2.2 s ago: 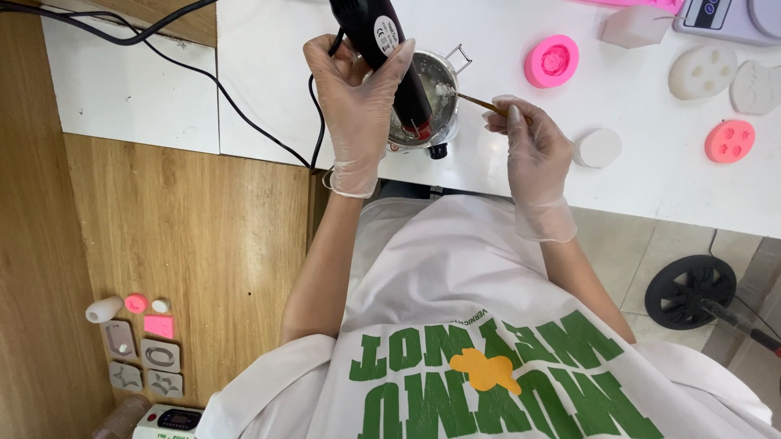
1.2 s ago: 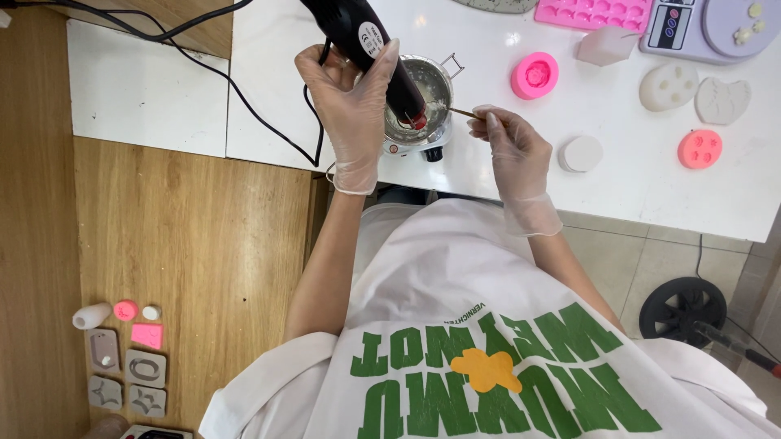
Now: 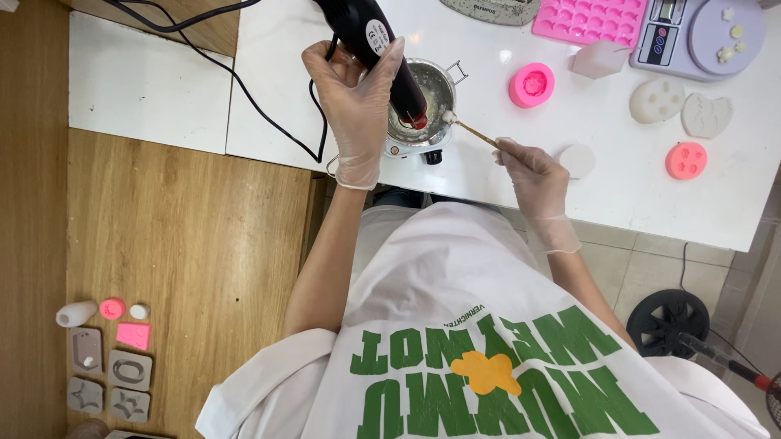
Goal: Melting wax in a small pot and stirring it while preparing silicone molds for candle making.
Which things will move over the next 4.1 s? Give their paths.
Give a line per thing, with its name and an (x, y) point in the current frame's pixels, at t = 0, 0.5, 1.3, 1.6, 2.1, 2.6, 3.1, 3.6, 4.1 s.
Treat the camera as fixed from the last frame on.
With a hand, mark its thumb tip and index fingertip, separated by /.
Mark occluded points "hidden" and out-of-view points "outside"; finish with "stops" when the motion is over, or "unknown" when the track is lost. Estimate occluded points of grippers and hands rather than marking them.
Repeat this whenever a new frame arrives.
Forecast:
black heat gun with red nozzle: (375, 45) (377, 45) (390, 44) (400, 45) (388, 37) (389, 39) stops
thin gold stirring spoon: (480, 135) (472, 112) (473, 128) (476, 126) (476, 148) (476, 146) (482, 148) (478, 143) (472, 126)
left hand: (401, 55)/(349, 44) (403, 56)/(351, 43) (417, 57)/(364, 40) (428, 60)/(374, 42) (413, 47)/(363, 34) (415, 50)/(364, 35) (419, 51)/(367, 33) stops
right hand: (503, 158)/(501, 144) (499, 129)/(497, 117) (499, 143)/(496, 136) (502, 140)/(498, 134) (507, 153)/(501, 152) (508, 149)/(500, 150) (513, 151)/(508, 151) (510, 145)/(503, 146) (503, 134)/(499, 127)

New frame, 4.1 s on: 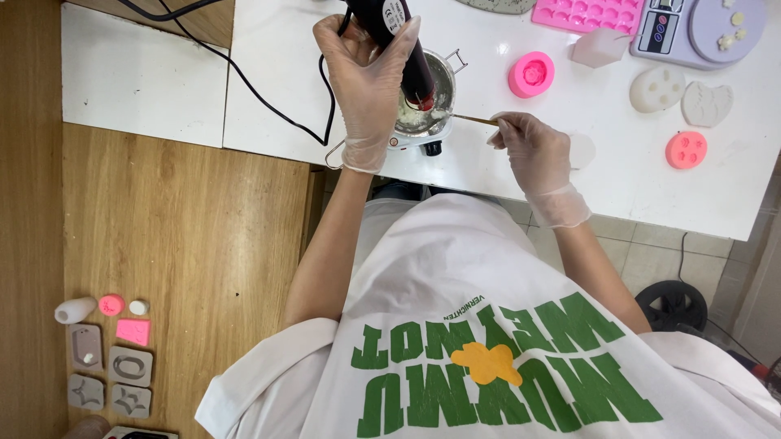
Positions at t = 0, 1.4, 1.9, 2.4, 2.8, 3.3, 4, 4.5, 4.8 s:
black heat gun with red nozzle: (392, 26) (393, 26) (398, 20) (402, 2) outside outside outside stops
thin gold stirring spoon: (470, 118) (470, 132) (470, 94) (481, 79) (484, 82) (483, 90) stops
left hand: (415, 37)/(360, 17) (417, 38)/(362, 19) (424, 33)/(370, 9) (430, 17)/outside (427, 15)/outside (469, 30)/outside (462, 36)/outside (462, 38)/outside (457, 47)/outside
right hand: (501, 126)/(497, 119) (501, 141)/(497, 137) (501, 104)/(494, 102) (507, 92)/(502, 83) (510, 94)/(509, 86) (507, 103)/(506, 96) stops

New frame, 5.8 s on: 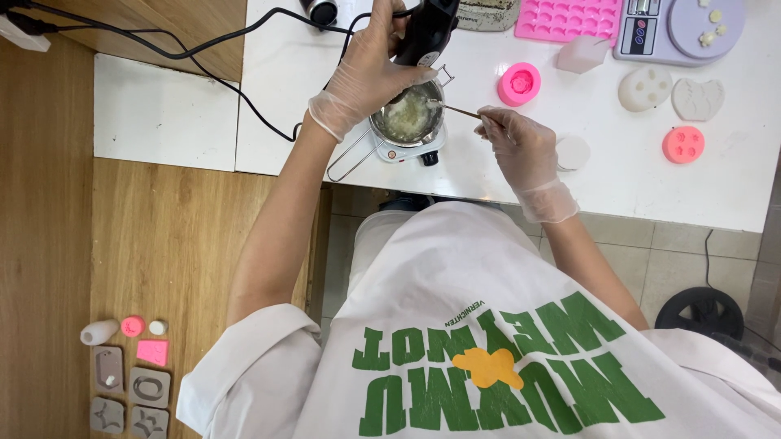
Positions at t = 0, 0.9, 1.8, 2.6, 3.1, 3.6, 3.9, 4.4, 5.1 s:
black heat gun with red nozzle: (426, 32) (385, 29) (357, 58) (376, 47) (381, 46) (379, 40) (373, 32) stops
left hand: (428, 75)/(412, 8) (407, 70)/(361, 25) (389, 72)/(337, 53) (408, 67)/(357, 44) (413, 68)/(362, 45) (414, 61)/(362, 39) (408, 55)/(354, 31) (413, 56)/(358, 29) (405, 62)/(350, 30)

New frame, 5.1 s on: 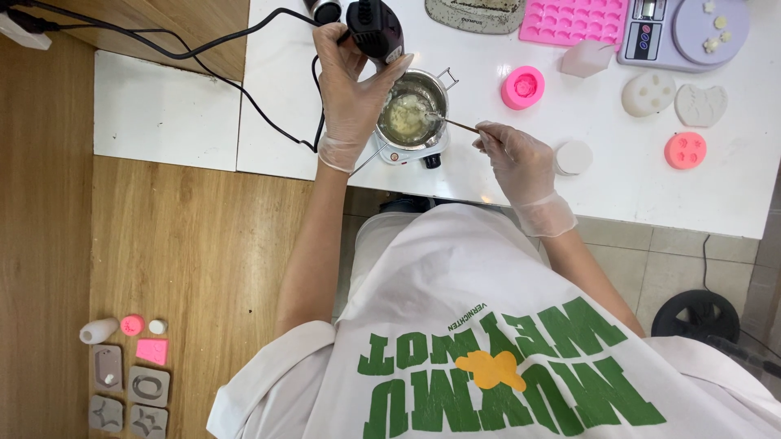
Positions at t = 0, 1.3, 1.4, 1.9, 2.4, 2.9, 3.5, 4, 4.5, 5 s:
black heat gun with red nozzle: (377, 32) (391, 32) (392, 33) (397, 39) (399, 38) (396, 42) (360, 19) (347, 38) (308, 41) (231, 125)
thin gold stirring spoon: (463, 126) (464, 127) (465, 128) (465, 127) (461, 129) (463, 123) (462, 117) (459, 118) (448, 122) (432, 103)
left hand: (410, 65)/(357, 33) (419, 60)/(366, 24) (420, 59)/(367, 25) (417, 56)/(369, 27) (418, 53)/(369, 21) (416, 60)/(367, 24) (395, 34)/(347, 13) (336, 7)/(336, 20) (295, 15)/(295, 14) (264, 125)/(222, 123)
right hand: (485, 136)/(483, 129) (486, 139)/(483, 132) (487, 139)/(485, 132) (489, 140)/(487, 132) (481, 139)/(480, 132) (483, 129)/(476, 120) (481, 123)/(474, 113) (477, 125)/(473, 114) (460, 125)/(456, 122) (451, 105)/(440, 102)

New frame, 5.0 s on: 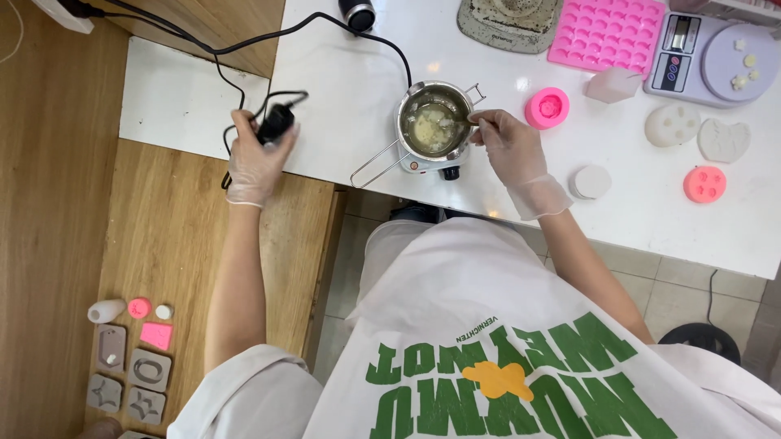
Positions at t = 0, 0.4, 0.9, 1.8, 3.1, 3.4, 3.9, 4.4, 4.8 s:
black heat gun with red nozzle: (273, 124) (238, 178) (214, 134) (206, 143) stops
thin gold stirring spoon: (465, 121) (469, 118) (463, 113) (457, 117) (455, 110) (462, 110) (466, 103) stops
left hand: (299, 126)/(259, 120) (291, 189)/(271, 166) (258, 167)/(254, 140) (350, 163)/(347, 158) (387, 182)/(385, 151) stops
right hand: (483, 125)/(472, 120) (493, 126)/(487, 115) (489, 106)/(476, 99) (467, 105)/(459, 109) (467, 104)/(457, 108) (481, 93)/(469, 98) (487, 91)/(477, 89) (482, 87)/(473, 82) (478, 85)/(469, 87)

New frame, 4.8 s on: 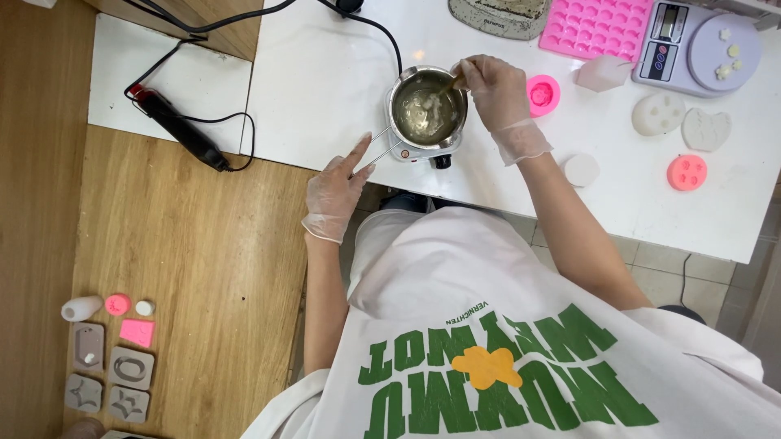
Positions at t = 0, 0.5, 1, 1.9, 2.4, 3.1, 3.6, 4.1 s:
thin gold stirring spoon: (449, 85) (455, 83) (441, 94) (458, 121) (460, 116) (464, 120) (470, 118) (468, 125)
left hand: (370, 170)/(366, 135) (370, 170)/(367, 135) (370, 170)/(366, 135) (383, 175)/(375, 144) (382, 175)/(376, 144) (387, 176)/(370, 137) (394, 159)/(372, 135) (393, 159)/(377, 135)
right hand: (465, 68)/(456, 70) (478, 68)/(468, 67) (462, 93)/(457, 85) (471, 127)/(474, 134) (472, 110)/(475, 121) (482, 130)/(479, 120) (492, 123)/(493, 115) (484, 133)/(488, 125)

